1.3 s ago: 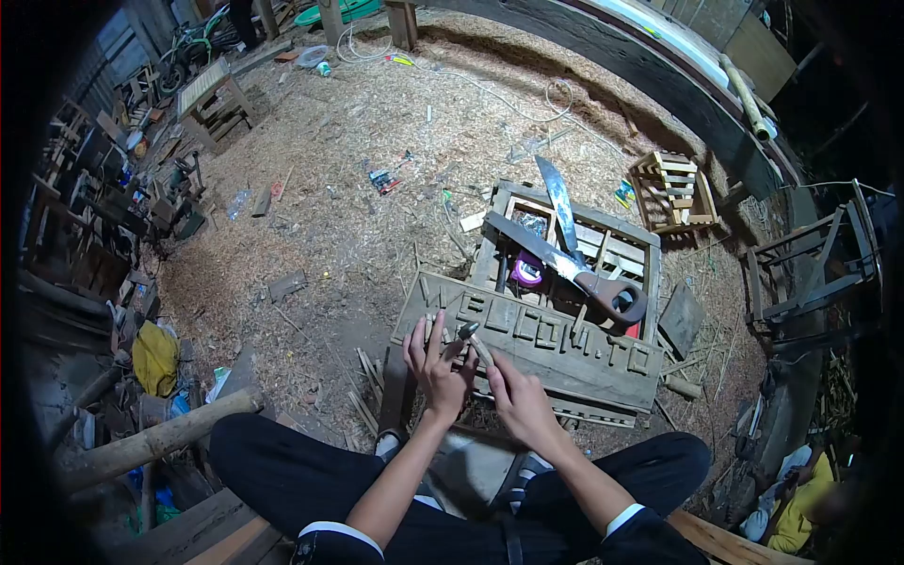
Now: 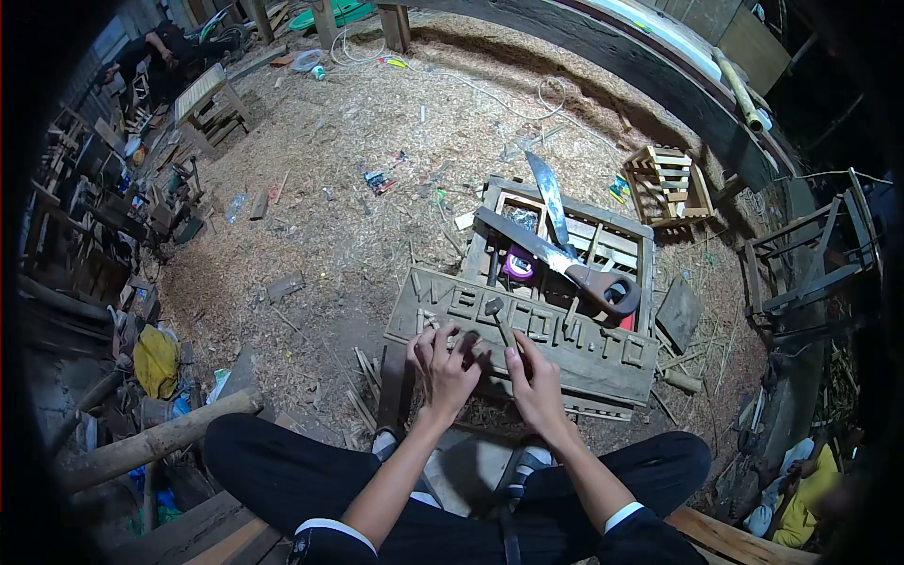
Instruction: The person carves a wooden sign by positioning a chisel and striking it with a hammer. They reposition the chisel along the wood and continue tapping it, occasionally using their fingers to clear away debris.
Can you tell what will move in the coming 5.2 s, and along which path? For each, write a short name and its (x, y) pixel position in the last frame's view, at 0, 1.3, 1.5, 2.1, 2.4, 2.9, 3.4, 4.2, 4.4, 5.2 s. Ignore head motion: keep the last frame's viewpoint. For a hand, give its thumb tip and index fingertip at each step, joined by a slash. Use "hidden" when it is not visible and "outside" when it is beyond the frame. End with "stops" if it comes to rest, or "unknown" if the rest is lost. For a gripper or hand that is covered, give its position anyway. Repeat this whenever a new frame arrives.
small hammer with wooden handle: (506, 332) (509, 351) (505, 354) (501, 355) (502, 356) (502, 355) (530, 334) (514, 340) (511, 340) (501, 339)
left hand: (479, 349)/(472, 337) (481, 352)/(479, 342) (472, 352)/(475, 344) (467, 349)/(469, 342) (468, 347)/(470, 340) (469, 349)/(469, 340) (484, 354)/(476, 348) (484, 363)/(480, 352) (483, 363)/(478, 351) (454, 342)/(453, 331)
right hand: (508, 346)/(512, 328) (518, 363)/(515, 349) (513, 368)/(510, 355) (507, 371)/(510, 353) (509, 371)/(512, 353) (509, 368)/(510, 351) (530, 347)/(533, 335) (518, 353)/(522, 338) (515, 353)/(519, 338) (505, 353)/(510, 338)

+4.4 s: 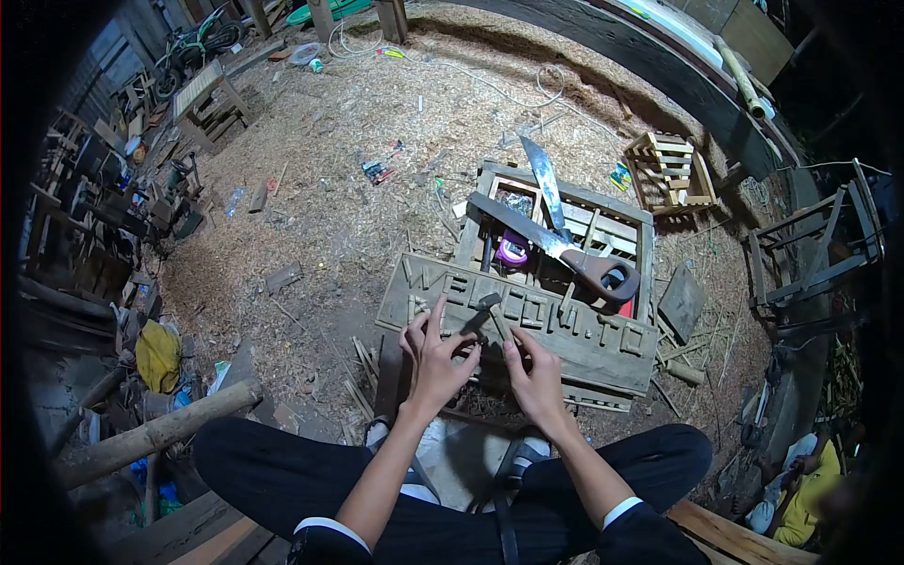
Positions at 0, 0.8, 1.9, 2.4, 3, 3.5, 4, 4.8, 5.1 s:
small hammer with wooden handle: (503, 326) (493, 325) (480, 297) (476, 296) (473, 298) (475, 297) (475, 297) (476, 319) (474, 313)
small wooden stick piece: (473, 339) (449, 324) (449, 321) (441, 319) stops
left hand: (476, 350)/(471, 338) (446, 329)/(444, 318) (442, 326)/(437, 321) (429, 322)/(415, 292) (439, 314)/(421, 282) (440, 316)/(422, 282) stops
right hand: (507, 340)/(511, 324) (496, 340)/(502, 324) (460, 325)/(465, 313) (460, 323)/(462, 312) (459, 323)/(460, 312) (460, 322)/(462, 310) (460, 324)/(462, 312) (491, 352)/(483, 311) (485, 345)/(477, 299)

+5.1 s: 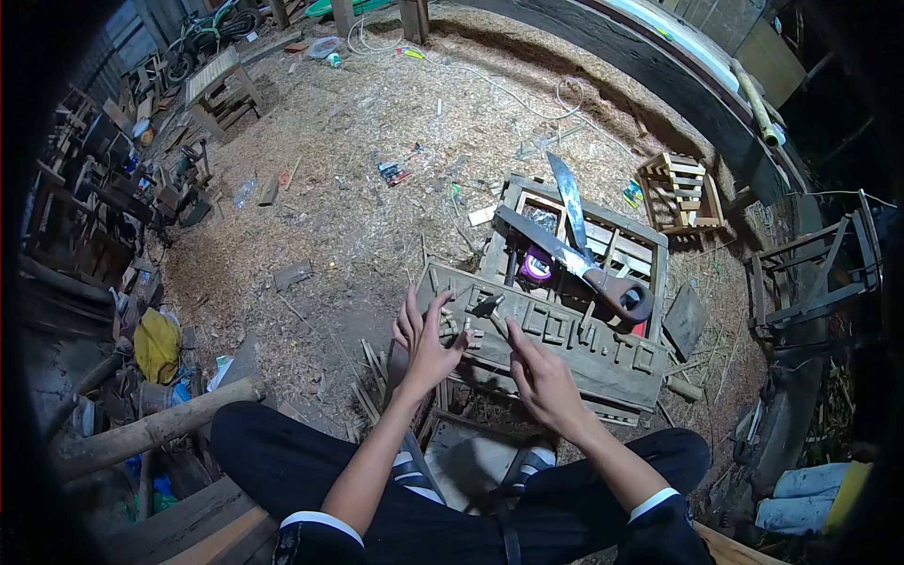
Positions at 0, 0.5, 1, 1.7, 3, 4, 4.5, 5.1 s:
small hammer with wooden handle: (504, 329) (500, 333) (498, 332) (497, 331) (531, 328) (557, 333) (544, 345) (540, 347)
small wooden stick piece: (468, 328) (467, 328) (467, 326) (467, 326) (491, 337) (504, 349) hidden hidden
left hand: (470, 331)/(446, 290) (471, 330)/(446, 294) (469, 332)/(447, 296) (469, 332)/(445, 295) (487, 343)/(483, 333) (506, 353)/(495, 334) (495, 346)/(500, 327) (494, 347)/(500, 327)
right hand: (513, 360)/(509, 316) (509, 365)/(506, 317) (506, 367)/(501, 321) (503, 367)/(501, 318) (537, 352)/(547, 319) (559, 351)/(566, 327) (551, 365)/(554, 336) (553, 362)/(549, 336)

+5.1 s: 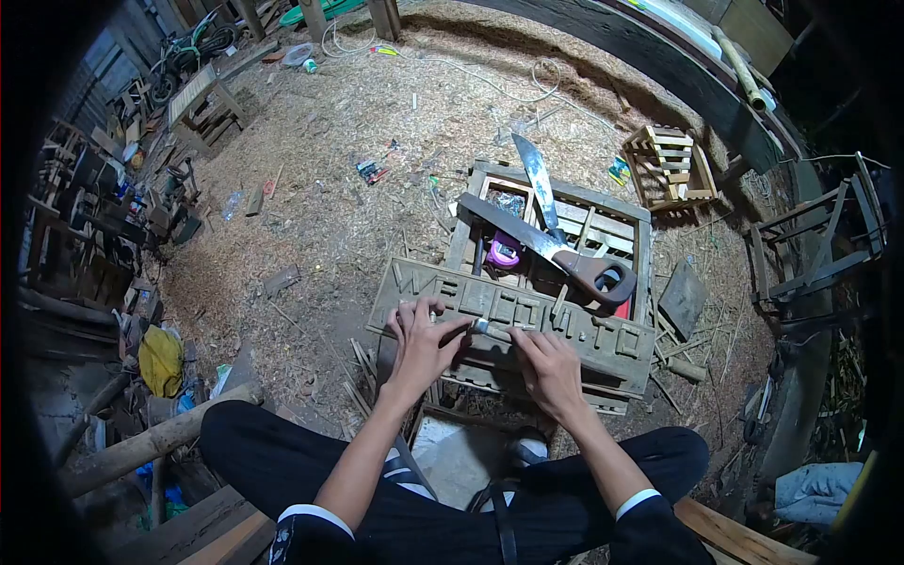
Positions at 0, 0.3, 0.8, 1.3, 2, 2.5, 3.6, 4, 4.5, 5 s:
small hammer with wooden handle: (506, 336) (504, 339) (505, 337) (506, 334) (506, 332) (509, 332) (521, 321) (518, 323) (515, 323) (519, 316)
left hand: (461, 339)/(465, 317) (461, 338)/(464, 318) (461, 339)/(465, 318) (462, 336)/(465, 317) (460, 339)/(463, 317) (461, 338)/(463, 317) (459, 348)/(456, 321) (455, 345)/(455, 325) (447, 338)/(448, 330) (467, 353)/(464, 303)
right hand: (521, 351)/(513, 324) (522, 353)/(512, 327) (525, 352)/(512, 326) (527, 350)/(515, 323) (525, 350)/(513, 322) (526, 351)/(516, 322) (532, 342)/(530, 314) stops

